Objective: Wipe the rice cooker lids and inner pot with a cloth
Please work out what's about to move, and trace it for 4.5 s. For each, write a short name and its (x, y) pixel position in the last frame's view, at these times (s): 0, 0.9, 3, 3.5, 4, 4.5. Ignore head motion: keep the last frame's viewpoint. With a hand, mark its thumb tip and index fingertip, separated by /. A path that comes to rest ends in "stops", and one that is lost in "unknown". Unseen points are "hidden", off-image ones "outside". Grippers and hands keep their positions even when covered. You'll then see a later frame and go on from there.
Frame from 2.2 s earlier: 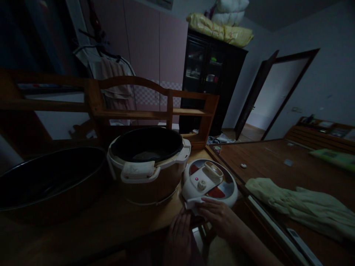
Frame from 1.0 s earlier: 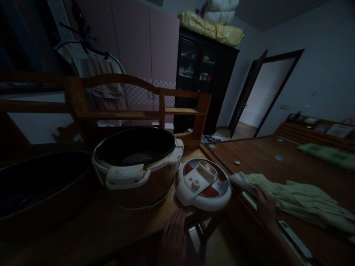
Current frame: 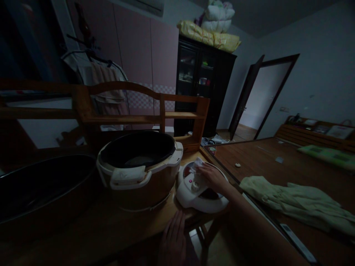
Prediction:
white wiping cloth: (196, 166) (206, 175) (217, 172) (227, 165) (219, 175) (213, 182)
right hand: (203, 175)/(196, 172) (216, 192)/(205, 184) (222, 177)/(218, 176) (231, 162)/(226, 162) (221, 180)/(217, 175) (213, 190)/(210, 181)

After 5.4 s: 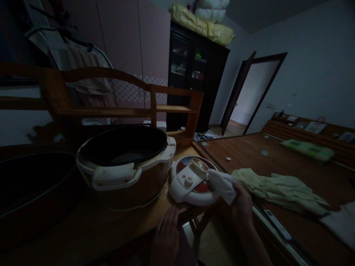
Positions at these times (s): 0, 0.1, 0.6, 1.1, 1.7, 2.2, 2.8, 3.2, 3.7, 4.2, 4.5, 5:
white wiping cloth: (223, 185) (232, 174) hidden hidden (181, 168) (171, 182) (176, 192) (192, 199) (219, 201) (226, 179) (221, 173) (223, 182)
left hand: (174, 227)/(180, 211) (173, 228)/(180, 212) (172, 230)/(179, 212) (172, 230)/(179, 213) (170, 233)/(178, 213) (171, 231)/(178, 215) (171, 230)/(178, 212) (173, 227)/(180, 210) stops
right hand: (233, 183)/(227, 178) (238, 170)/(233, 168) unknown

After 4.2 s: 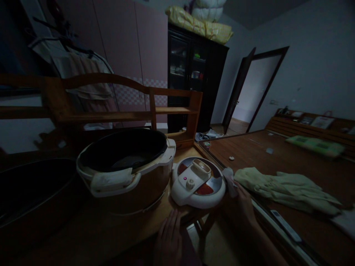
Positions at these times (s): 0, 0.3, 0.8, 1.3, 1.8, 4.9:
white wiping cloth: (229, 180) (223, 175) (226, 184) (235, 190) (226, 178) (225, 188)
right hand: (235, 187)/(230, 179) (226, 187)/(220, 179) (227, 200)/(221, 189) (239, 205)/(233, 192) (229, 188)/(226, 179) (227, 202)/(223, 193)

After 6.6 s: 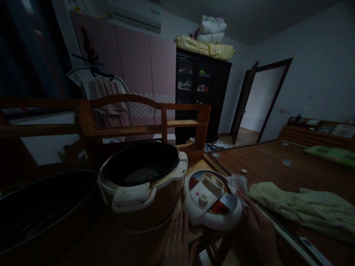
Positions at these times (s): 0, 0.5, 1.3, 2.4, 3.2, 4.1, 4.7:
white wiping cloth: (237, 185) (215, 187) (213, 190) (214, 189) (215, 189) (223, 189) (218, 192)
left hand: (193, 237)/(190, 216) (193, 238)/(190, 217) (201, 215)/(199, 196) (203, 213)/(198, 194) (182, 227)/(184, 241) (182, 229)/(182, 242) (183, 231)/(182, 239)
right hand: (246, 209)/(240, 194) (218, 212)/(208, 195) (219, 214)/(210, 198) (220, 213)/(210, 197) (220, 217)/(211, 198) (229, 209)/(219, 191) (224, 215)/(213, 195)

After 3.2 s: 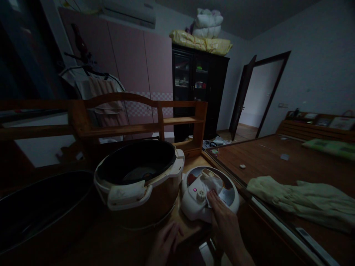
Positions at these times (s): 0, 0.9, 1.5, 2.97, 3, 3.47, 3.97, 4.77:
white wiping cloth: (212, 185) (220, 184) (215, 187) (225, 180) (225, 180) (211, 179) (208, 180) hidden
right hand: (217, 212)/(208, 194) (226, 204)/(215, 186) (221, 210)/(210, 191) (236, 196)/(232, 182) (235, 196)/(231, 181) (219, 196)/(213, 181) (215, 198)/(206, 182) unknown

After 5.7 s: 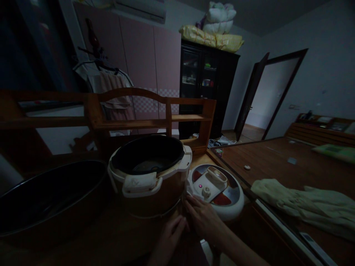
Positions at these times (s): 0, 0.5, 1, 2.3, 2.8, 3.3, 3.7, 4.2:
white wiping cloth: (190, 191) (191, 200) (203, 215) (244, 203) (248, 192) (242, 189) (238, 187) (240, 188)
right hand: (190, 216)/(182, 201) (204, 224)/(189, 213) (225, 231)/(212, 219) (261, 205)/(252, 204) (258, 191)/(253, 183) unknown

